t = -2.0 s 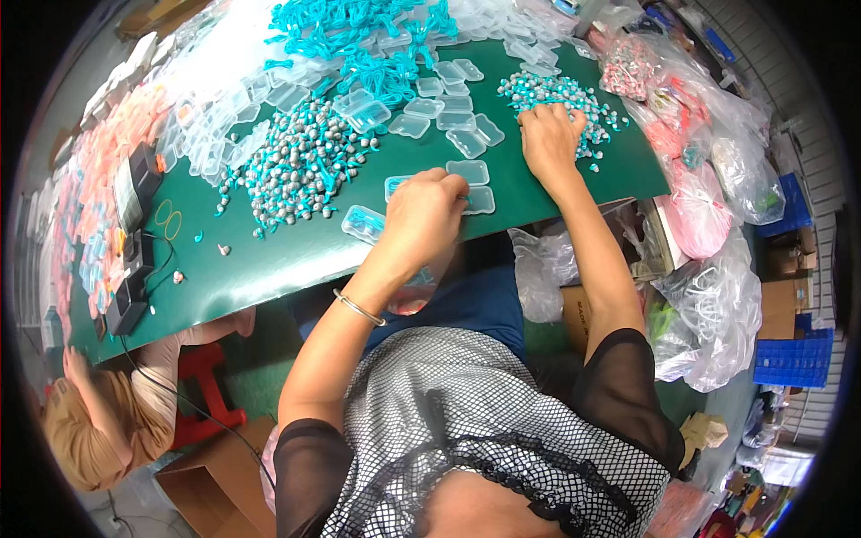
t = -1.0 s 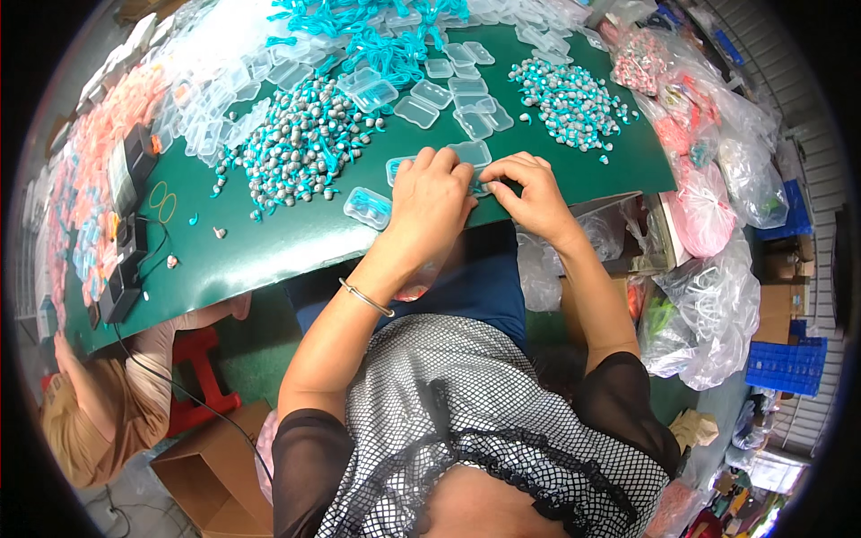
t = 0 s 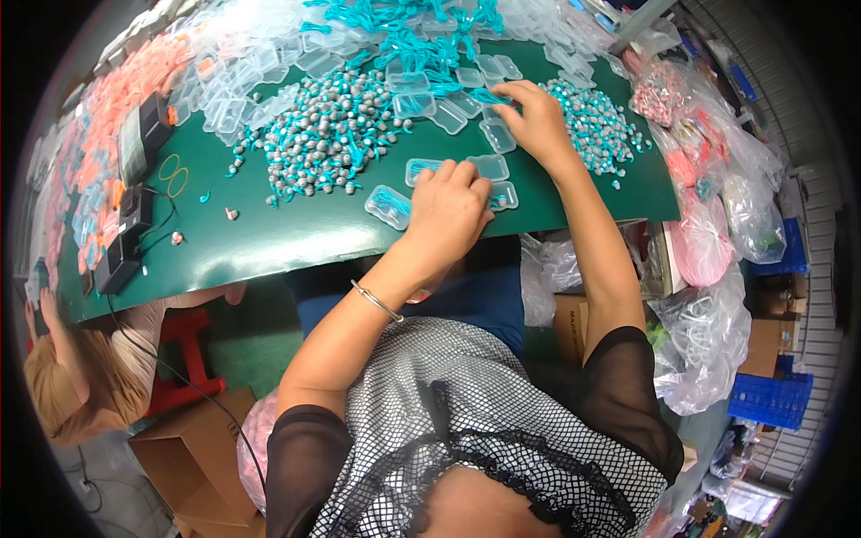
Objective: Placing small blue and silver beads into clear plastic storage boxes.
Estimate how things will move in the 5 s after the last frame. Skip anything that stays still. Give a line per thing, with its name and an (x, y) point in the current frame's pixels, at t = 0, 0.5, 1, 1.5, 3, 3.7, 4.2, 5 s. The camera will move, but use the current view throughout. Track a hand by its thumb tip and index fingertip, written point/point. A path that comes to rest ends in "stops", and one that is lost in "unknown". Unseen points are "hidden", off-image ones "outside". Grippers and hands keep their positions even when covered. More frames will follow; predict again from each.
clear plastic box: (389, 206) (389, 206) (389, 206) (389, 206) (389, 206) (369, 192) (352, 179) hidden
clear plastic box: (421, 171) (421, 171) (421, 171) (421, 171) (421, 171) (387, 172) (356, 174) hidden
clear plastic box: (495, 183) (492, 185) (492, 184) (491, 181) (500, 198) (440, 176) (351, 169) hidden
coiled turquoise cord: (490, 97) (483, 147) (498, 188) (491, 193) (500, 199) (440, 177) (355, 169) hidden
left hand: (484, 217)/(487, 191) (480, 217)/(481, 187) (482, 218)/(478, 191) (482, 213)/(481, 183) (479, 209)/(487, 176) (439, 212)/(432, 149) (364, 199)/(348, 147) (65, 216)/(64, 216)
right hand: (498, 107)/(492, 92) (500, 151)/(494, 134) (517, 194)/(513, 181) (511, 193)/(508, 182) (511, 211)/(502, 183) (448, 190)/(443, 154) (456, 199)/(457, 153) (438, 207)/(431, 198)

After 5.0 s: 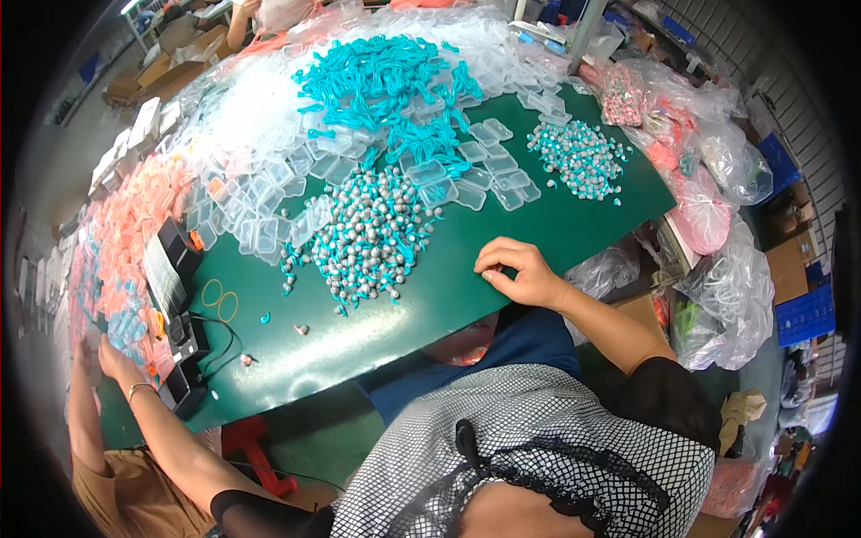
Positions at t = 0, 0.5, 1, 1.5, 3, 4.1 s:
clear plastic box: (515, 191) (511, 191) (509, 196) (493, 239) (490, 249) (476, 258)
coiled turquoise cord: hidden hidden hidden hidden (462, 177) (481, 268)
left hand: (103, 333)/(101, 333) (376, 290)/(373, 277) (420, 246)/(419, 245) (439, 260)/(442, 259) (496, 275)/(480, 249) (484, 282)/(465, 256)
right hand: (487, 275)/(480, 270) (512, 200)/(510, 173) (508, 192)/(501, 174) (493, 226)/(479, 215) (470, 177)/(464, 169) (499, 268)/(482, 245)

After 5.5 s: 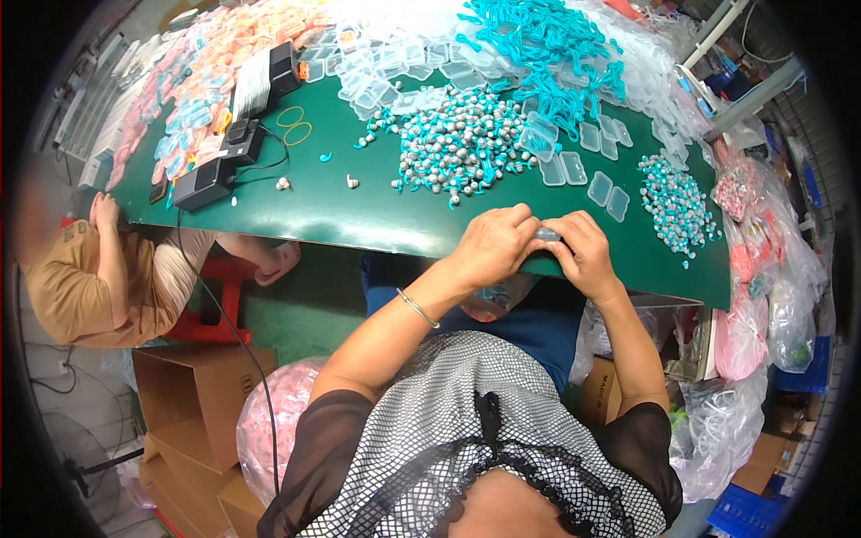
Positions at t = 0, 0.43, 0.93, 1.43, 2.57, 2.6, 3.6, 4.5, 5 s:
clear plastic box: (546, 234) (521, 241) (521, 241) (521, 241) hidden hidden hidden hidden hidden
clear plastic box: (608, 196) (593, 190) (579, 215) (571, 217) (572, 217) (573, 217) (560, 219) (559, 221) (559, 227)
coiled turquoise cord: hidden hidden hidden hidden hidden hidden (583, 173) (561, 228) (559, 229)
left hand: (538, 246)/(534, 228) (505, 244)/(508, 213) (457, 206)/(455, 195) (497, 204)/(495, 196) (558, 232)/(561, 213) (558, 235)/(561, 212) (549, 247)/(547, 216) (548, 248)/(546, 215) (550, 246)/(552, 192)
right hand: (550, 242)/(550, 225) (596, 206)/(603, 179) (591, 212)/(597, 193) (644, 197)/(644, 190) (578, 242)/(575, 235) (579, 242)/(576, 235) (598, 186)/(595, 175) (573, 206)/(573, 194) (578, 224)/(581, 214)

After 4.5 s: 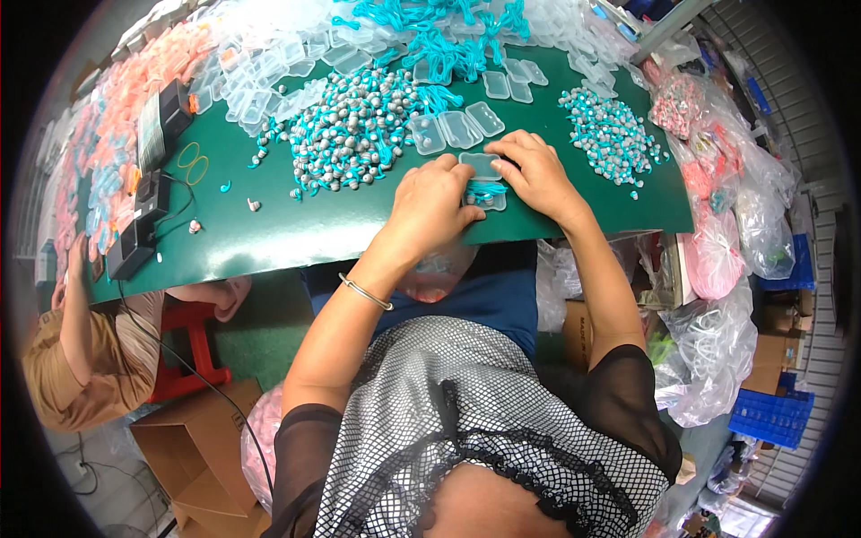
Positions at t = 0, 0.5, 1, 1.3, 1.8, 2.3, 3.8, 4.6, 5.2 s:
clear plastic box: (483, 183) (483, 189) (484, 192) (488, 186) (490, 189) (482, 186) (449, 198) (449, 190) (442, 208)
coiled turquoise cord: (486, 190) (483, 192) (484, 196) (487, 186) (488, 188) hidden (448, 198) (448, 193) (442, 210)
left hand: (477, 215)/(467, 180) (478, 212)/(466, 154) (477, 210)/(475, 168) (477, 206)/(473, 171) (478, 205)/(474, 178) (477, 194)/(467, 184) (443, 215)/(434, 171) (432, 210)/(413, 187) (429, 226)/(426, 191)
right hand: (495, 163)/(492, 150) (503, 181)/(503, 170) (505, 197)/(501, 184) (518, 204)/(512, 187) (512, 216)/(513, 194) (487, 194)/(488, 176) (457, 218)/(449, 181) (447, 215)/(455, 165) (446, 222)/(447, 186)

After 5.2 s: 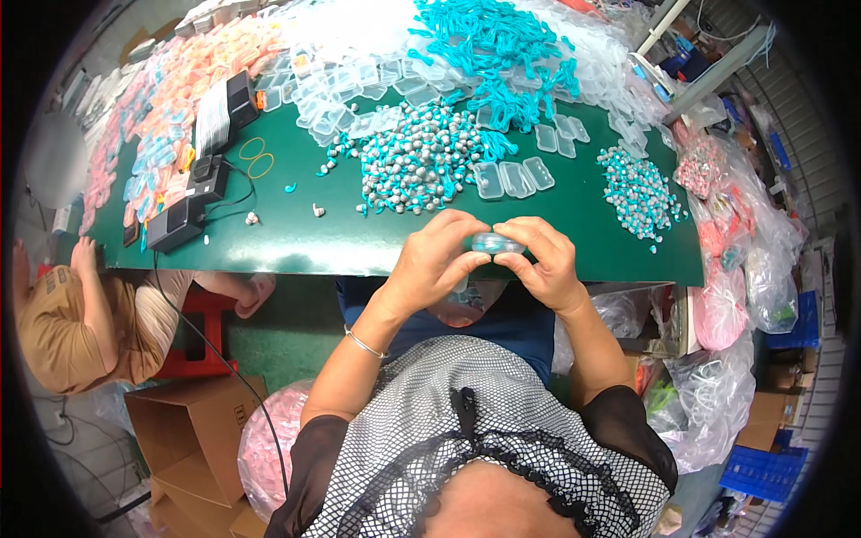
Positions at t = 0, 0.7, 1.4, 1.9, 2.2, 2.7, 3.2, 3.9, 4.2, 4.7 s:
clear plastic box: (495, 243) (493, 227) (180, 143) hidden hidden hidden hidden hidden hidden hidden
clear plastic box: (498, 179) (498, 179) (498, 179) (498, 179) (498, 179) (510, 165) (530, 220) (530, 230) stops
left hand: (482, 257)/(484, 227) (480, 243)/(475, 217) (174, 124)/(180, 127) (122, 149)/(127, 147) (136, 145)/(132, 143) (428, 229)/(435, 213) (485, 197)/(481, 194) (491, 216)/(492, 207) (488, 219)/(488, 207) (520, 247)/(524, 238)
right hand: (496, 256)/(503, 225) (496, 238)/(496, 207) (514, 231)/(509, 224) (509, 234)/(503, 228) (507, 220)/(507, 203) (513, 174)/(513, 153) (530, 208)/(545, 187) (606, 172)/(606, 169) (589, 194)/(586, 190) (551, 238)/(538, 234)

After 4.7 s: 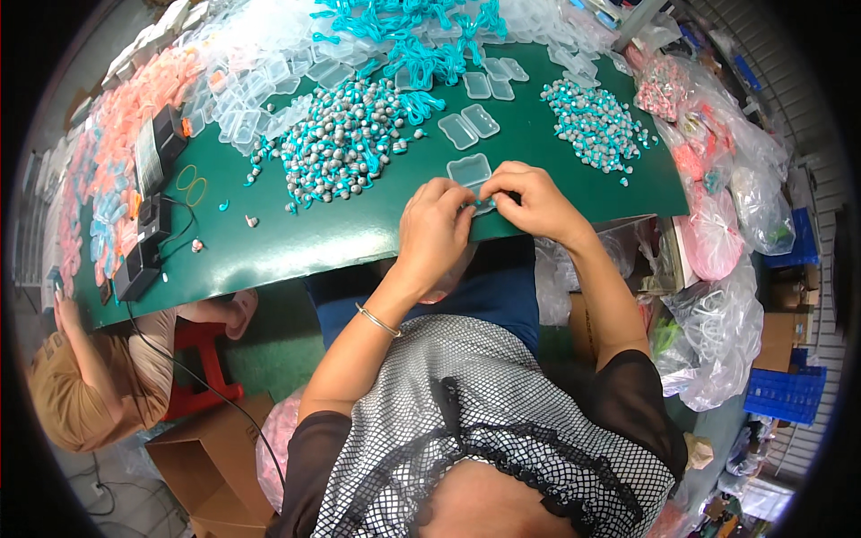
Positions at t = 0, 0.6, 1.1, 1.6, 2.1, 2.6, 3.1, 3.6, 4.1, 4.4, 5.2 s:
clear plastic box: (474, 184) (477, 187) (470, 186) (466, 187) (469, 191) (463, 201) (446, 221) (408, 207) stops
clear plastic box: (468, 126) (468, 126) (468, 126) (468, 126) (468, 126) (468, 126) (468, 126) (470, 127) (482, 152) (487, 162) (483, 160)
coiled turquoise cord: hidden hidden (456, 94) (470, 200) (474, 199) (469, 201) (461, 220) (424, 202) hidden hidden (400, 209)
left hand: (469, 207)/(470, 198) (478, 221)/(467, 186) (473, 223)/(461, 187) (470, 224)/(456, 187) (473, 222)/(457, 185) (461, 209)/(448, 199) (456, 238)/(440, 217) (413, 224)/(407, 209) (417, 136)/(418, 133) (425, 144)/(428, 135) (482, 183)/(471, 174)
right hand: (503, 191)/(487, 189) (494, 167)/(489, 163) (465, 99)/(462, 92) (491, 196)/(485, 188) (483, 176)/(475, 161) (471, 210)/(468, 190) (462, 223)/(453, 205) (481, 144)/(481, 131) (467, 173)/(487, 165) (534, 104)/(536, 102) (488, 175)/(494, 171)

